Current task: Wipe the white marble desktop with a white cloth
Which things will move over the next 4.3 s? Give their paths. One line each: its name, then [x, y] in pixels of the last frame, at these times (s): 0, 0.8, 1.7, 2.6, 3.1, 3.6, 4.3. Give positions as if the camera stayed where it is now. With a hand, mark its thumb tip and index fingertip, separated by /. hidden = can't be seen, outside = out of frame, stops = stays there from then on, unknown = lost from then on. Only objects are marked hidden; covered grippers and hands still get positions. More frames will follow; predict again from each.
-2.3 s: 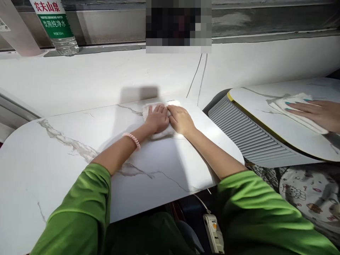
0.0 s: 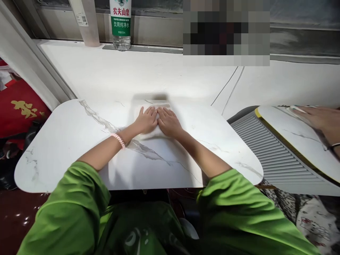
white folded cloth: [154, 121] [137, 132] [124, 145] [111, 110] [101, 122] [50, 161] [90, 110]
left hand: [156, 119]/[157, 110] [139, 126]/[141, 117] [126, 143]/[125, 130] [108, 108]/[111, 101] [97, 121]/[101, 111] [47, 156]/[53, 140] [89, 107]/[93, 101]
right hand: [159, 119]/[156, 110] [143, 126]/[139, 117] [129, 141]/[125, 128] [112, 107]/[111, 101] [100, 120]/[101, 110] [49, 155]/[51, 139] [92, 107]/[93, 100]

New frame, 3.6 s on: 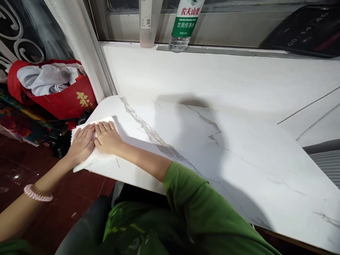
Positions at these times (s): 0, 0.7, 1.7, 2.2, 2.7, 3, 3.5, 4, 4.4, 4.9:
white folded cloth: [93, 143] [129, 104] [131, 109] [132, 109] [117, 113] [116, 109] [123, 120] [135, 156] [143, 108] [148, 125]
left hand: [93, 138]/[97, 127] [129, 102]/[132, 97] [131, 105]/[133, 99] [131, 106]/[133, 100] [119, 109]/[120, 104] [117, 105]/[120, 99] [122, 117]/[126, 108] [135, 150]/[138, 137] [141, 105]/[145, 99] [147, 123]/[148, 113]
right hand: [94, 138]/[96, 125] [132, 102]/[132, 95] unknown

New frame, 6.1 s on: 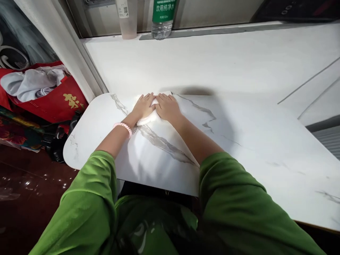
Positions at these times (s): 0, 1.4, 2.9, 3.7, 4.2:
white folded cloth: [154, 108] [178, 107] [190, 109] [201, 168] [204, 110]
left hand: [154, 106]/[155, 97] [177, 101]/[179, 95] [190, 102]/[191, 95] [210, 162]/[213, 146] [209, 104]/[210, 96]
right hand: [157, 105]/[156, 98] [182, 102]/[177, 97] [194, 103]/[189, 96] [213, 163]/[209, 145] [214, 105]/[206, 99]

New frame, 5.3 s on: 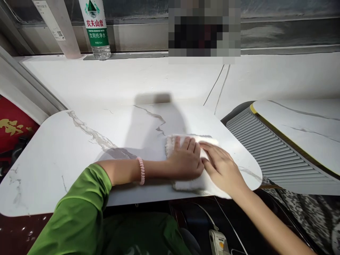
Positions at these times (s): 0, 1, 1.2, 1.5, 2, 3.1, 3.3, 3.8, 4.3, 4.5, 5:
white folded cloth: [195, 164] [184, 134] [208, 157] [224, 164] [195, 121] [185, 149] [184, 160] [182, 158] [171, 121] [169, 115] [168, 118]
left hand: [201, 158]/[197, 142] [192, 130]/[188, 120] [217, 152]/[211, 138] [235, 160]/[228, 143] [202, 117]/[199, 109] [196, 145]/[192, 132] [195, 157]/[190, 141] [191, 154]/[187, 139] [175, 116]/[173, 109] [172, 111]/[171, 103] [170, 113]/[169, 106]
right hand: [203, 156]/[193, 142] [193, 131]/[187, 122] [219, 153]/[209, 140] [237, 160]/[224, 145] [204, 116]/[198, 110] [198, 145]/[193, 132] [197, 156]/[192, 142] [194, 152]/[188, 139] [177, 116]/[172, 109] [174, 110]/[170, 104] [173, 113]/[169, 106]

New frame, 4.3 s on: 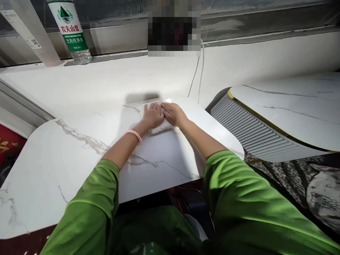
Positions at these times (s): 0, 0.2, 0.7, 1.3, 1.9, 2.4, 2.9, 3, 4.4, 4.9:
white folded cloth: [160, 117] [157, 111] [156, 114] [160, 166] [145, 129] [138, 112] [142, 152] [142, 162] [124, 130] [126, 183]
left hand: [162, 112]/[160, 105] [160, 107]/[158, 100] [158, 109]/[156, 103] [163, 159]/[161, 143] [145, 124]/[145, 115] [138, 109]/[138, 103] [144, 147]/[142, 134] [145, 156]/[144, 141] [123, 126]/[125, 117] [127, 176]/[128, 157]
right hand: [164, 111]/[159, 105] [162, 106]/[157, 101] [161, 109]/[156, 102] [167, 159]/[160, 143] [149, 123]/[145, 116] [142, 108]/[138, 103] [147, 147]/[143, 134] [148, 156]/[144, 142] [128, 124]/[125, 118] [130, 176]/[124, 156]

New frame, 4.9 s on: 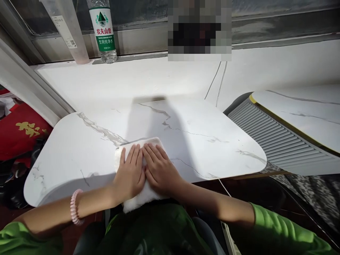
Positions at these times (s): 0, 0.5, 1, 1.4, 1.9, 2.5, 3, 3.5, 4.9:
white folded cloth: [142, 174] [129, 132] [122, 116] [119, 142] [110, 177] [103, 127] [100, 136] [58, 185] [72, 172]
left hand: [143, 167]/[144, 150] [128, 129]/[130, 121] [121, 112]/[123, 107] [118, 139]/[120, 129] [107, 171]/[108, 156] [100, 123]/[102, 116] [96, 134]/[100, 125] [55, 182]/[60, 164] [69, 166]/[70, 152]
right hand: [146, 168]/[141, 149] [132, 128]/[129, 121] [124, 111]/[123, 108] [120, 139]/[120, 128] [110, 171]/[106, 154] [103, 122]/[101, 116] [98, 133]/[98, 125] [55, 183]/[57, 164] [71, 165]/[68, 151]

